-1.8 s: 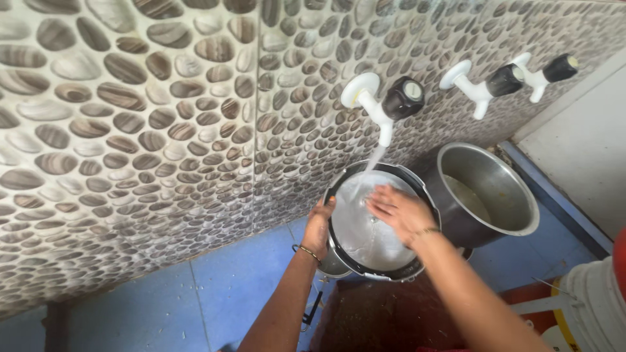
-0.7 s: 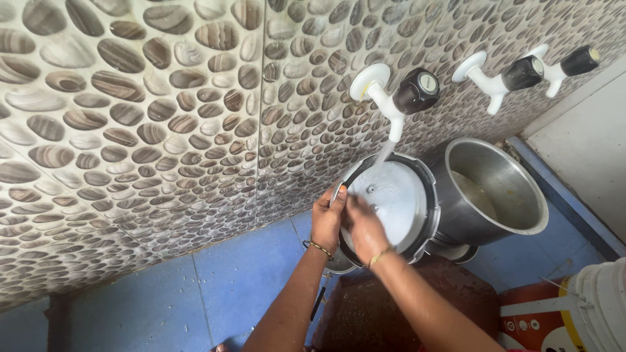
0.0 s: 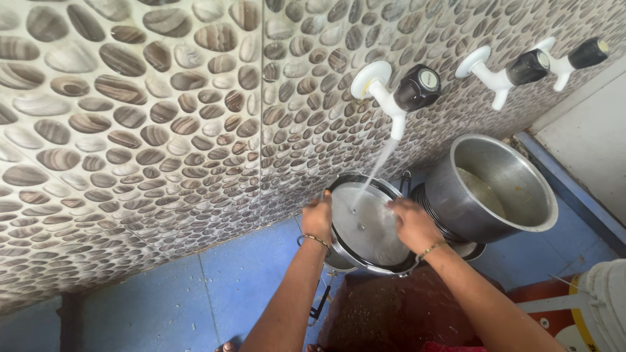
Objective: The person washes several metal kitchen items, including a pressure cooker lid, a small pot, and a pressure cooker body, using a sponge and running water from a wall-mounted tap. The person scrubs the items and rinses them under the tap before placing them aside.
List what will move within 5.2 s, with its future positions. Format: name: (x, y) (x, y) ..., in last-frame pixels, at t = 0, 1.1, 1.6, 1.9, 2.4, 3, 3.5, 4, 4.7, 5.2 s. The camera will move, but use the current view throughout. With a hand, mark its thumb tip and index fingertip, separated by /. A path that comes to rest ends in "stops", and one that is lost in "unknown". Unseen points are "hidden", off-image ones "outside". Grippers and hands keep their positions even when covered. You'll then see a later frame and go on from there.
pressure cooker lid with black gasket: (372, 225) (363, 219) (384, 210) (391, 211) (357, 230) outside outside outside outside outside
black tap knob: (419, 87) (435, 92) (468, 125) stops
left hand: (328, 192)/(330, 200) (337, 197)/(337, 176) (363, 206)/(389, 188) (381, 237)/(411, 224) (394, 324)/(435, 316) unknown
right hand: (398, 217)/(386, 206) (404, 105)/(417, 57) (435, 156)/(450, 141) (379, 221)/(373, 215) (430, 204)/(417, 187) outside outside outside outside (292, 266)/(295, 252)

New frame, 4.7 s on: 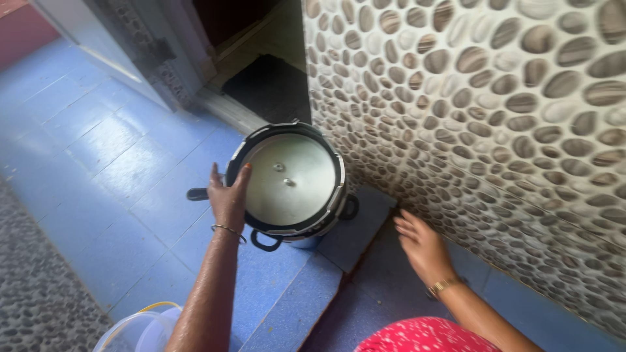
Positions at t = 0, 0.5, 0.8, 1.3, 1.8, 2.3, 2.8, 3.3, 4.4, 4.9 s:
pressure cooker lid with black gasket: (287, 180) (306, 182) (299, 180) (299, 180) (299, 180) (299, 180) (299, 180) (299, 180) hidden hidden
small steel saucepan with black loop handle: hidden hidden outside outside outside outside (455, 346) outside outside outside
left hand: (249, 166)/(216, 165) (353, 173)/(324, 137) outside outside outside (525, 265)/(505, 250) (382, 286)/(352, 280) (436, 266)/(421, 242) outside outside
right hand: (404, 238)/(404, 212) outside outside outside outside outside outside outside unknown

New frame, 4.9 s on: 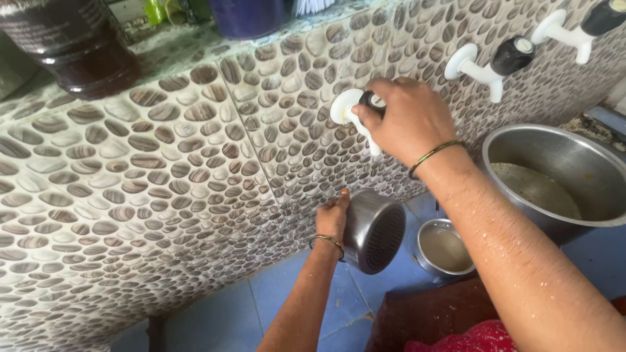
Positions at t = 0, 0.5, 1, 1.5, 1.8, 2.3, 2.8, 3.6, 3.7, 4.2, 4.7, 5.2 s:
small steel saucepan with black loop handle: (372, 231) (384, 217) (377, 221) (377, 216) (400, 190) (387, 202) (377, 195) (391, 225) (390, 221) (371, 214) (384, 219) (368, 213)
black tap knob: (375, 105) (369, 112) (369, 112) (369, 112) (369, 112) (369, 112) (369, 112) (369, 112) (369, 112) (369, 112) (363, 113) (351, 102)
left hand: (342, 190)/(346, 201) (339, 173)/(358, 188) (341, 183)/(351, 206) (349, 151)/(353, 168) (390, 172)/(363, 162) (404, 244)/(341, 201) (380, 245)/(375, 221) (375, 269)/(352, 233) (376, 264)/(354, 229) (360, 255)/(322, 211) (349, 270)/(353, 206) (327, 267)/(340, 200)
right hand: (354, 112)/(374, 97) (402, 117)/(393, 142) (381, 182)/(378, 193) (385, 163)/(383, 181) (423, 152)/(419, 163) (380, 170)/(382, 174) (380, 180)/(369, 181) (366, 174)/(360, 176) (367, 166)/(360, 173) (394, 125)/(383, 133) (353, 130)/(355, 88) (412, 235)/(384, 167)

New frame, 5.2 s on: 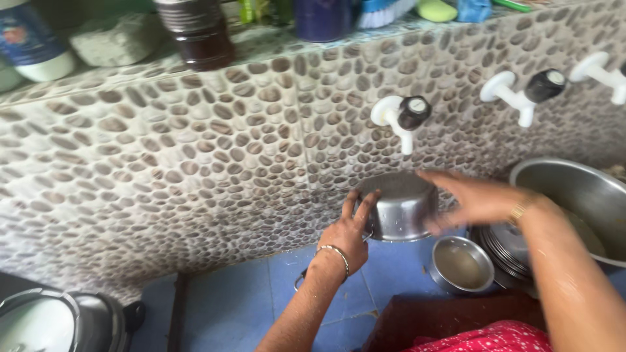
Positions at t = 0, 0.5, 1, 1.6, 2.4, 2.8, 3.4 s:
small steel saucepan with black loop handle: (396, 205) (310, 149) outside outside outside outside outside
left hand: (351, 244)/(374, 189) (241, 181)/(276, 152) outside outside outside outside outside
right hand: (433, 232)/(417, 169) (354, 206)/(358, 135) outside (7, 334)/outside outside outside/(36, 351) (76, 335)/(50, 329)

